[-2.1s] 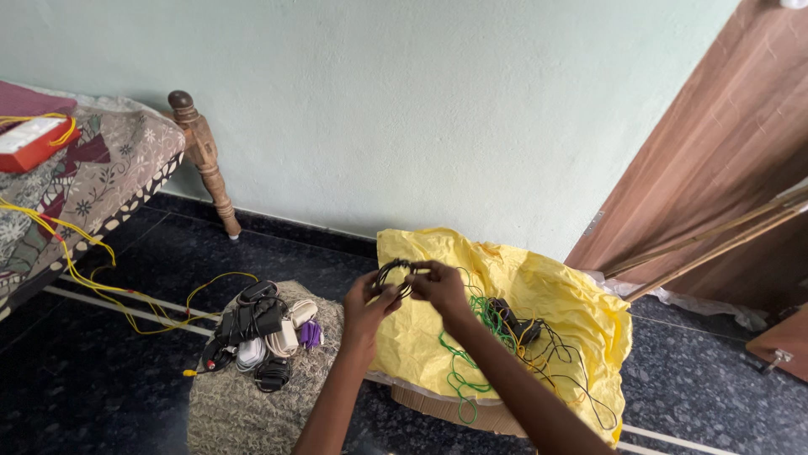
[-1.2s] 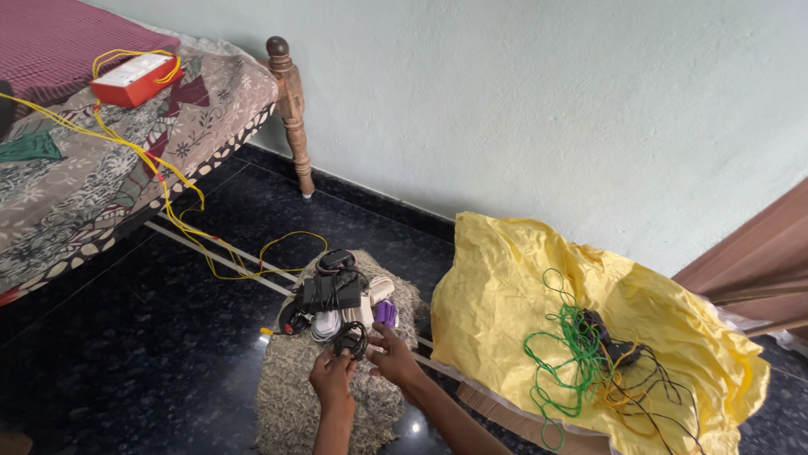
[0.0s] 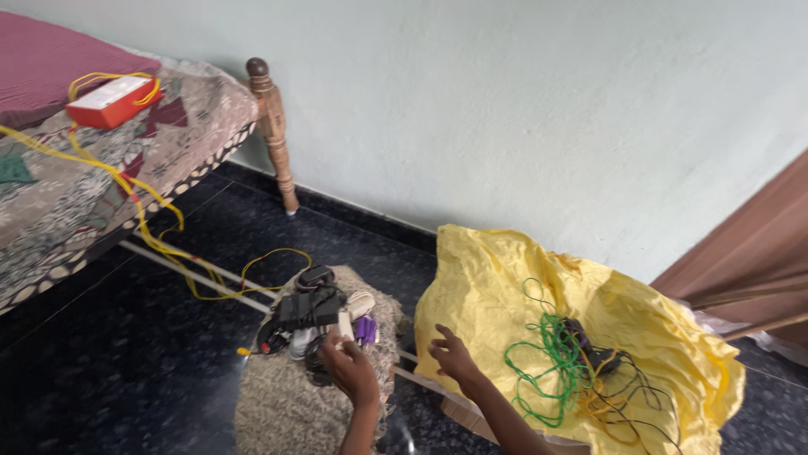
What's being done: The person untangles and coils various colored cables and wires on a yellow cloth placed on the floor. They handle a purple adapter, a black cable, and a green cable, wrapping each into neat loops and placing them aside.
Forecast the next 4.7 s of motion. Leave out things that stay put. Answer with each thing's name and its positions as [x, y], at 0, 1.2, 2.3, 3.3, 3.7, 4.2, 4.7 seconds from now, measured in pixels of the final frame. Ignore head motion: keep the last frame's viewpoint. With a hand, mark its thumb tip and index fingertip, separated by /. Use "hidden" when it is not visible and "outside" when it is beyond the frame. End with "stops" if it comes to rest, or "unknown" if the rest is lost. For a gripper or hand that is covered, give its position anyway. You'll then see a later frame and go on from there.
left hand: [345, 338]/[334, 332] [584, 371]/[574, 359] [582, 419]/[583, 377] [568, 416]/[575, 403] [559, 415]/[578, 394] [522, 368]/[531, 354] [520, 336]/[512, 308]
right hand: [432, 348]/[437, 325] [623, 442]/[636, 409] [622, 438]/[638, 431] [638, 440]/[639, 438] [634, 442]/[639, 422] [636, 441]/[639, 421] [632, 438]/[634, 417]

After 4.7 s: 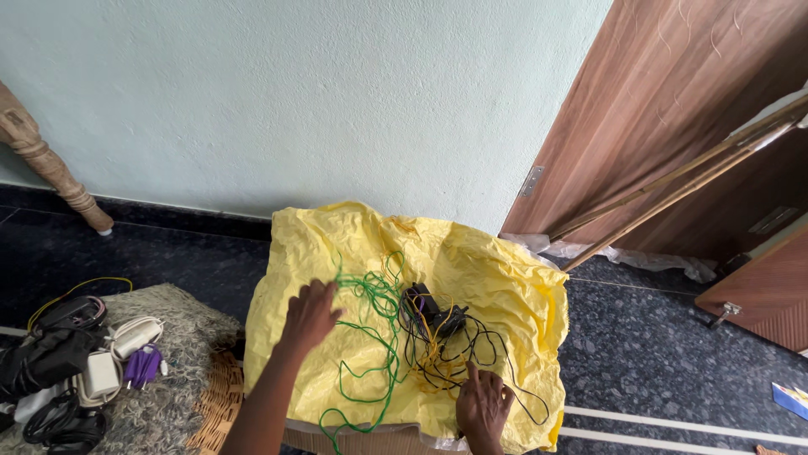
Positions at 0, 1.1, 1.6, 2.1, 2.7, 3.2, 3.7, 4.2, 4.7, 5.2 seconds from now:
green cable: [367, 322] [387, 342] [391, 343] [380, 336] [387, 350] [387, 348] [375, 344] [397, 354] [393, 366] [383, 370]
left hand: [345, 314]/[334, 285] [392, 309]/[392, 323] [407, 341]/[401, 327] [393, 368]/[394, 339] [383, 360]/[393, 344] [391, 352]/[394, 340] [390, 354]/[393, 340] [472, 308]/[474, 301] [448, 253]/[462, 273] [450, 237]/[456, 266]
right hand: [470, 385]/[472, 362] [469, 387]/[471, 365] [470, 387]/[472, 365] [409, 359]/[404, 353] [413, 337]/[425, 320] [409, 332]/[413, 341] [434, 336]/[438, 329] [486, 290]/[483, 277] [461, 281]/[455, 285] [499, 217]/[492, 220]

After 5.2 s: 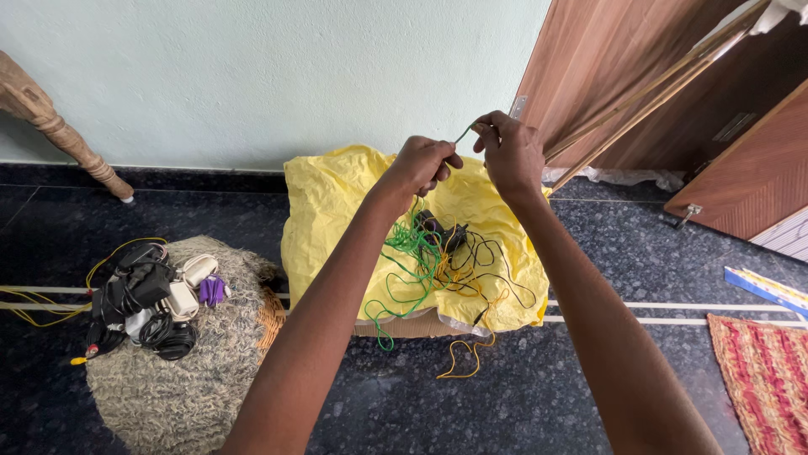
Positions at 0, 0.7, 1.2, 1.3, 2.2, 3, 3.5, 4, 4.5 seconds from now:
green cable: [412, 240] [404, 237] [399, 236] [403, 233] [406, 229] [414, 226] [423, 223] [427, 237] [425, 247]
left hand: [449, 144]/[455, 165] [416, 85]/[431, 96] [437, 66]/[458, 95] [436, 54]/[460, 75] outside [452, 69]/[463, 88] [478, 50]/[498, 53] [388, 71]/[393, 49] [388, 174]/[398, 149]
right hand: [482, 126]/[477, 129] [447, 129]/[441, 132] [462, 78]/[449, 61] [464, 69]/[453, 44] [478, 37]/[458, 46] [468, 63]/[458, 67] [489, 84]/[473, 84] [440, 159]/[435, 175] [437, 198]/[437, 200]

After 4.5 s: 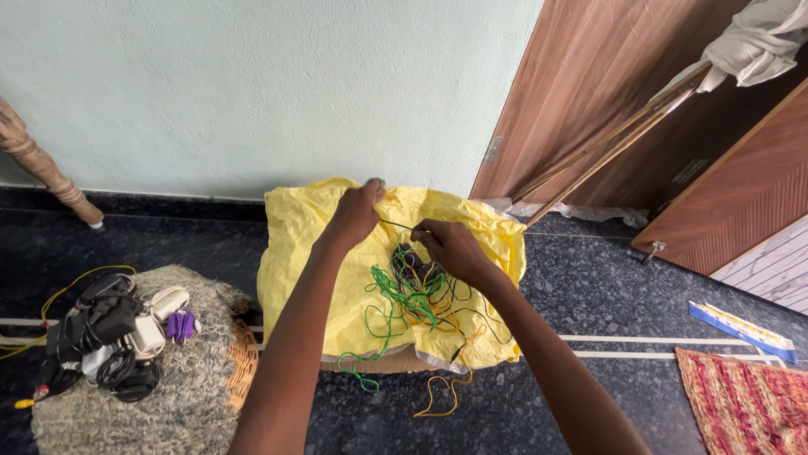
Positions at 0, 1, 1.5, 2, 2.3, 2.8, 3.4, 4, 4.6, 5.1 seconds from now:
green cable: [404, 284] [417, 264] [411, 268] [394, 260] [394, 261] [404, 250] [438, 231] [450, 221] [385, 260] [391, 218]
left hand: [369, 210]/[380, 186] [422, 214]/[436, 210] [408, 172]/[420, 163] [371, 163]/[366, 144] [392, 195]/[398, 181] [406, 164]/[409, 159] [378, 152]/[379, 141] [354, 151]/[356, 145] [363, 187]/[360, 191] [341, 112]/[354, 112]
right hand: [416, 237]/[417, 238] [450, 183]/[447, 184] [428, 193]/[424, 190] [382, 208]/[381, 211] [396, 212]/[390, 217] [411, 217]/[405, 207] [466, 174]/[462, 177] [501, 155]/[497, 157] [414, 234]/[421, 235] [427, 186]/[413, 183]

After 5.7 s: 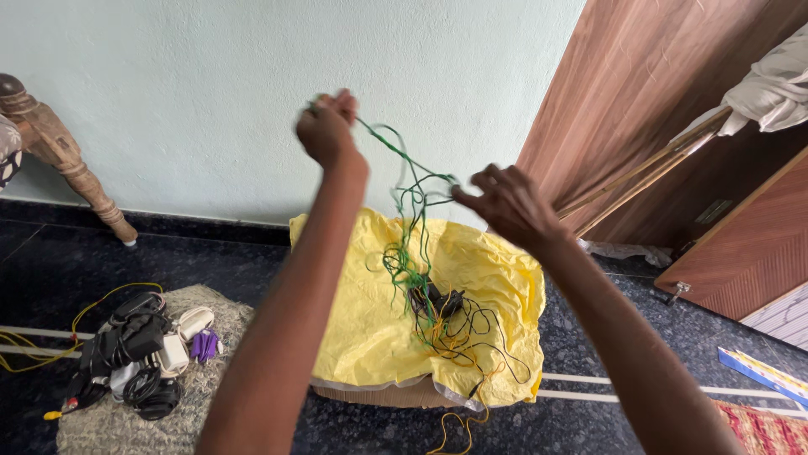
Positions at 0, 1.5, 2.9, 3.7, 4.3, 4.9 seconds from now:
green cable: [409, 234] [410, 285] [425, 284] [477, 300] [417, 295] [423, 310]
left hand: [322, 105]/[333, 97] [443, 159]/[452, 167] [434, 131]/[446, 113] [479, 232]/[488, 221] [443, 199]/[454, 196] [465, 250]/[473, 258]
right hand: [471, 194]/[455, 190] [438, 206]/[433, 203] [451, 195]/[438, 188] [479, 170]/[472, 177] [465, 167]/[454, 155] [451, 233]/[433, 212]

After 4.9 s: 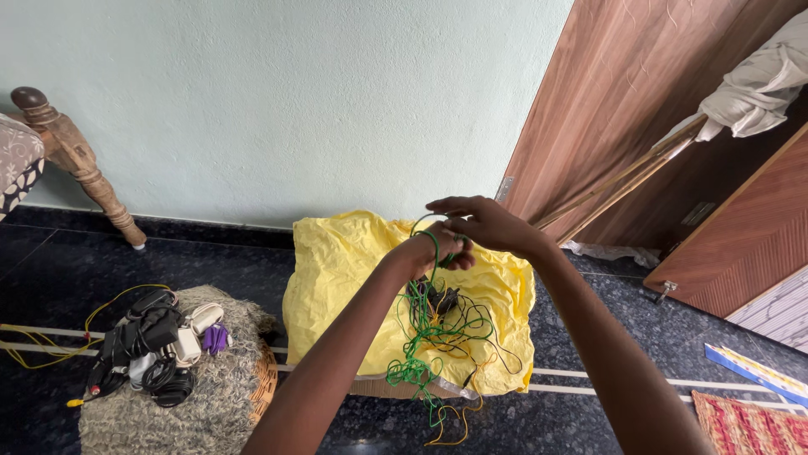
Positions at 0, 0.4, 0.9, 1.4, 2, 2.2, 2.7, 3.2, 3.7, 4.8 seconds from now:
green cable: [422, 297] [421, 282] [430, 285] [432, 300] [443, 216] [447, 238] [432, 242] [412, 259] [421, 257] [424, 256]
left hand: [460, 243]/[468, 250] [452, 210]/[460, 212] [469, 215]/[476, 207] [476, 252]/[476, 249] [467, 159]/[460, 149] [475, 163]/[481, 163] [462, 168]/[467, 165] [452, 189]/[453, 191] [462, 181]/[462, 183] [445, 180]/[449, 184]
right hand: [446, 225]/[431, 206] [453, 211]/[453, 222] [468, 212]/[462, 217] [489, 217]/[489, 220] [507, 157]/[506, 164] [491, 148]/[492, 154] [477, 152]/[473, 150] [465, 188]/[464, 186] [473, 172]/[471, 175] [457, 192]/[460, 181]

